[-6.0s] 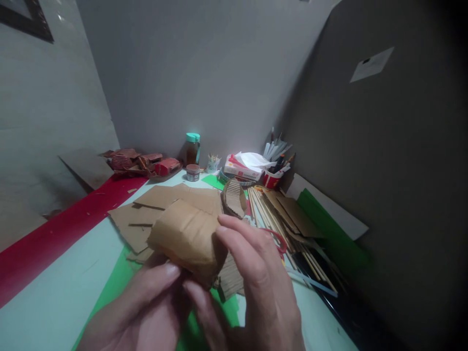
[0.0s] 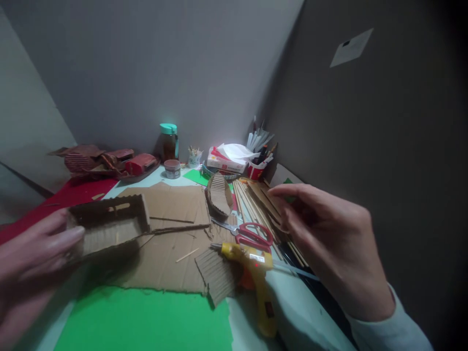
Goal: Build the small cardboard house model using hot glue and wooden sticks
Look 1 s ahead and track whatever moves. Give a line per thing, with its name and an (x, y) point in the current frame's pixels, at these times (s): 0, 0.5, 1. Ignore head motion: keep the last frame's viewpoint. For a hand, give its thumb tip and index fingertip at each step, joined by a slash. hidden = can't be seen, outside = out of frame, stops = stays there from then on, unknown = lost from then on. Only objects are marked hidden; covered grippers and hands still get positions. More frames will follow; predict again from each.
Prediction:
right hand: (273, 204)/(260, 204) (179, 255)/(186, 260) (217, 237)/(209, 251)

